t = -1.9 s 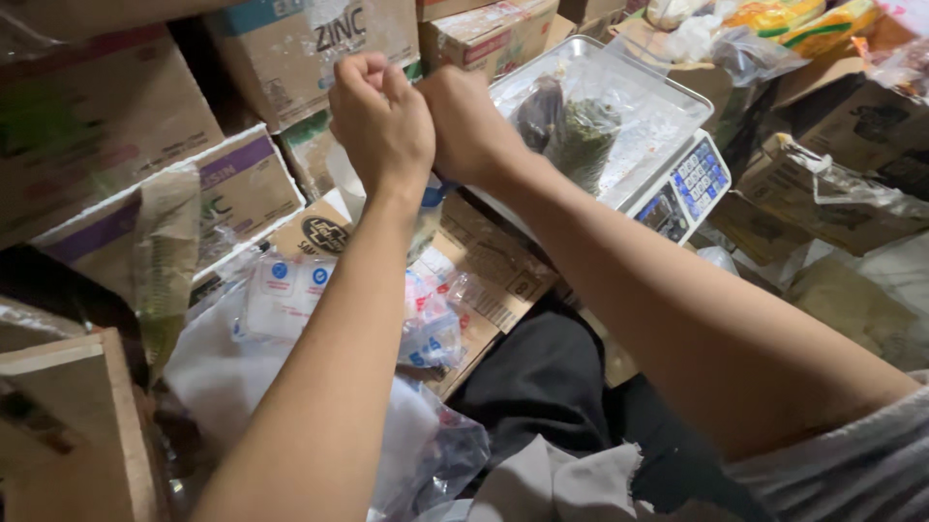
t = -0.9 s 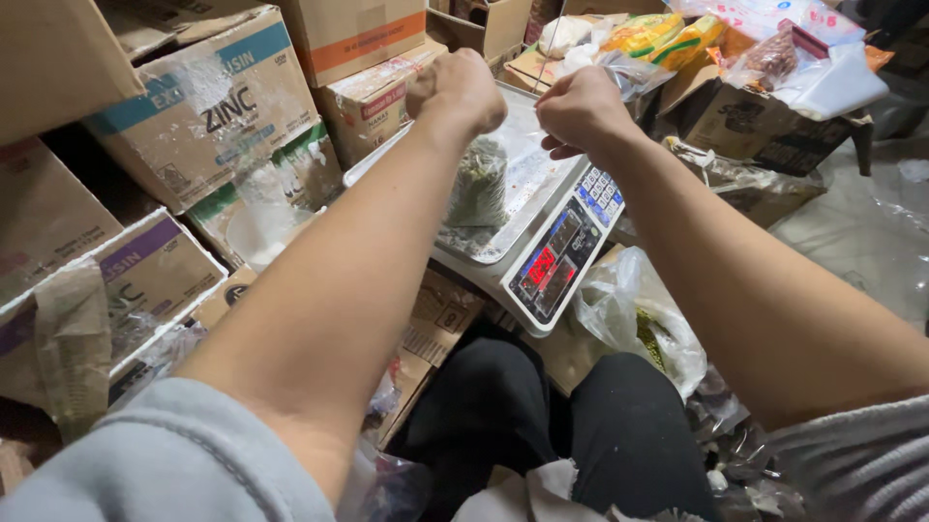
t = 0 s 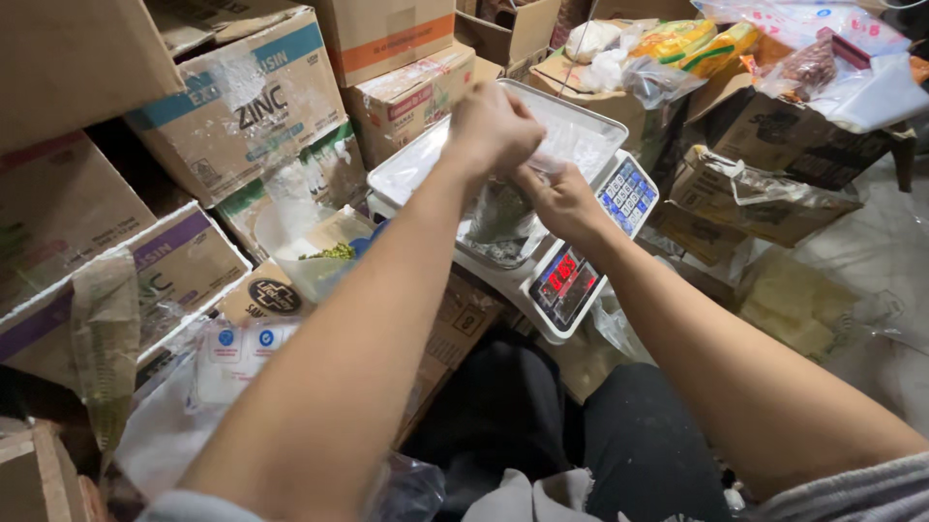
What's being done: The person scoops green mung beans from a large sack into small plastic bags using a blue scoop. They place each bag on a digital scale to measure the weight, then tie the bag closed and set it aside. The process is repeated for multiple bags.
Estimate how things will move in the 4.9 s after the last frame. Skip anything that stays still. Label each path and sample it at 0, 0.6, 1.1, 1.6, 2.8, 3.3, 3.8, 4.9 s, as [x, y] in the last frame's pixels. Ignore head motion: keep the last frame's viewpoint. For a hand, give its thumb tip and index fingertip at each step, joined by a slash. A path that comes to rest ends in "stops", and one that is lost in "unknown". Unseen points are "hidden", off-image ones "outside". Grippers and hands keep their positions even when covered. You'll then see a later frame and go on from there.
small clear plastic bag of green mung beans: [501, 215] [644, 252] [779, 410] [804, 447] [747, 487] [736, 485] [734, 471] [811, 494]
left hand: [530, 123]/[523, 128] [657, 273]/[624, 179] [777, 422]/[792, 388] [822, 478]/[819, 433] [781, 500]/[779, 477] [802, 459]/[811, 473] [795, 423]/[820, 427] [867, 475]/[856, 456]
right hand: [515, 168]/[502, 169] [655, 233]/[639, 204] [778, 408]/[785, 360] [853, 432]/[803, 410] [829, 516]/outside [926, 389]/[885, 379] [865, 453]/[813, 382] outside/[904, 444]

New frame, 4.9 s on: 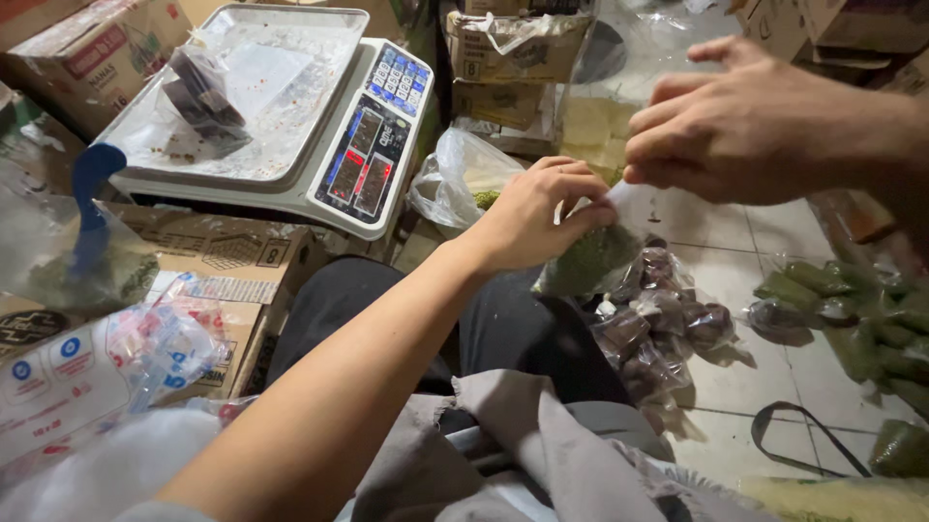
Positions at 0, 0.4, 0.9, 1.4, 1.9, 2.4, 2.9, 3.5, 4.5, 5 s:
small clear plastic bag of green mung beans: [586, 257] [573, 228] [530, 237] [573, 134] [433, 213] [402, 215] [383, 248] [352, 302] [378, 335] [358, 316]
left hand: [608, 215]/[602, 206] [599, 202]/[639, 183] [540, 209]/[564, 185] [500, 21]/[494, 58] [338, 162]/[353, 179] [346, 231]/[341, 263] [369, 214]/[369, 227] [342, 242]/[350, 224] [352, 256]/[345, 249] [328, 252]/[302, 233]
right hand: [641, 182]/[629, 178] [634, 150]/[630, 139] [638, 196]/[628, 216] [513, 104]/[501, 92] [378, 208]/[376, 202] [374, 259]/[381, 272] [362, 242]/[361, 229] [388, 213]/[370, 219] [352, 252]/[362, 235] [345, 255]/[348, 242]

